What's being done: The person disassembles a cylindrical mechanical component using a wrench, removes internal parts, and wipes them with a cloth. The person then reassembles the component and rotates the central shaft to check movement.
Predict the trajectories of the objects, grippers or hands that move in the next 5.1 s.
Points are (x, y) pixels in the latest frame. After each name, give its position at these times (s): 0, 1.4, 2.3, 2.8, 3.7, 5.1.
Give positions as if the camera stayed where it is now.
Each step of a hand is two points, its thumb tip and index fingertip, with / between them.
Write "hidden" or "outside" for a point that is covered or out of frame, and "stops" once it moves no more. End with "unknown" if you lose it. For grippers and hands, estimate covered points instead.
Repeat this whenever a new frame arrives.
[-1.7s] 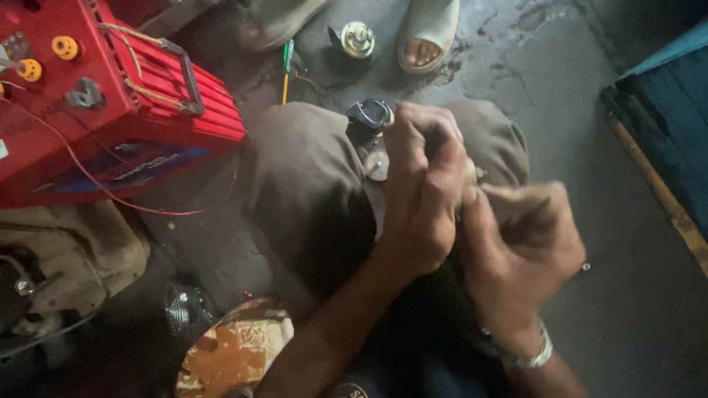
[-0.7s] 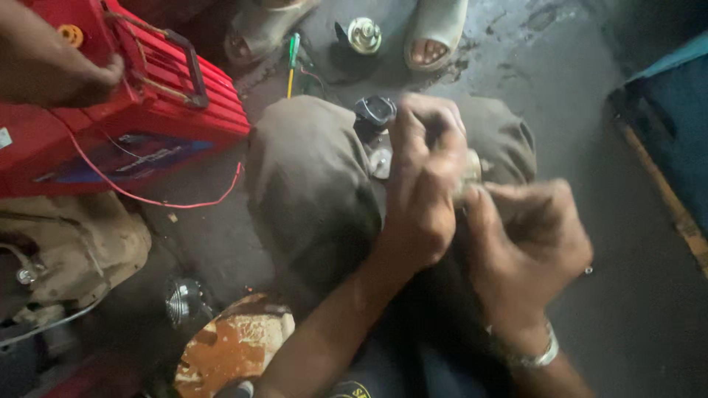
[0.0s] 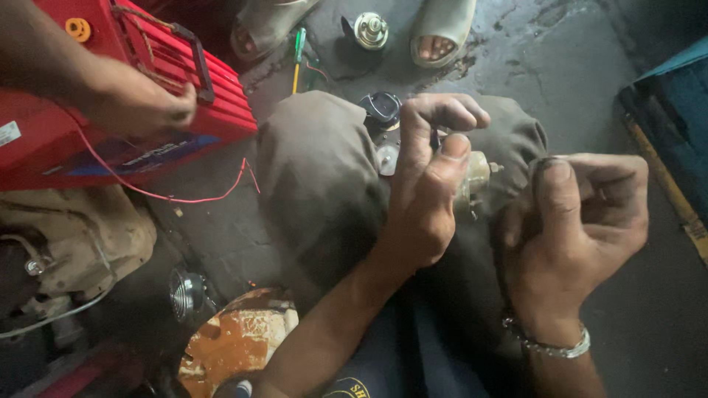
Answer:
round metal horn body: (469, 179) (466, 205) (477, 196) (471, 193) (474, 198) (465, 215)
left hand: (456, 142)/(465, 130) (337, 203)/(335, 202) (343, 221)/(342, 222) (343, 223)/(339, 218) (343, 226)/(341, 208) (288, 180)/(282, 164)
right hand: (550, 167)/(561, 177) (530, 147)/(494, 155) (536, 165)/(502, 171) (528, 156)/(502, 163) (528, 153)/(512, 156) (523, 165)/(542, 170)

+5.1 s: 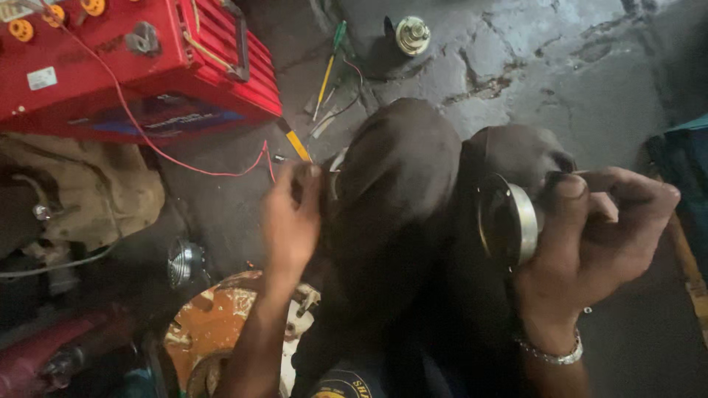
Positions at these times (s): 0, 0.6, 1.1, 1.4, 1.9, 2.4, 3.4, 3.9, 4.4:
round metal horn body: (508, 223) (516, 240) (490, 235) (477, 244) (489, 246) (484, 255) (498, 255) (491, 246) (491, 242)
flat metal wrench: hidden hidden hidden hidden hidden hidden (523, 316) (510, 278) (509, 320)
left hand: (331, 164)/(324, 147) (520, 282)/(535, 173) (513, 256)/(485, 201) (517, 261)/(485, 204) (515, 254)/(503, 185) (513, 263)/(507, 203) (513, 273)/(515, 206) (514, 279)/(494, 202) (503, 275)/(500, 194)
right hand: (580, 182)/(596, 190) (628, 201)/(624, 198) (517, 247)/(530, 239) (502, 233)/(513, 228) (505, 247)/(533, 238) (498, 234)/(564, 207) (511, 225)/(579, 197) (559, 225)/(563, 220) (527, 280)/(577, 234)

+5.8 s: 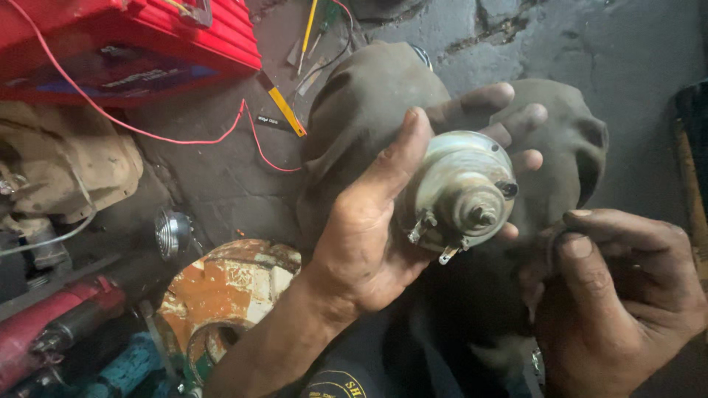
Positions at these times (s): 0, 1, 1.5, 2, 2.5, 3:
round metal horn body: (461, 193) (456, 209) (451, 216) (442, 218) (441, 216) (449, 217)
small dark nut: (558, 245) (542, 247) (499, 207) (493, 232) (482, 202) (480, 245)
left hand: (403, 113)/(494, 116) (401, 152)/(467, 180) (404, 181)/(462, 181) (391, 162)/(453, 188) (392, 162)/(457, 186) (388, 158)/(457, 183)
right hand: (576, 233)/(579, 233) (558, 241)/(564, 238) (511, 216)/(531, 217) (498, 230)/(516, 221) (499, 225)/(518, 219) (488, 246)/(507, 235)

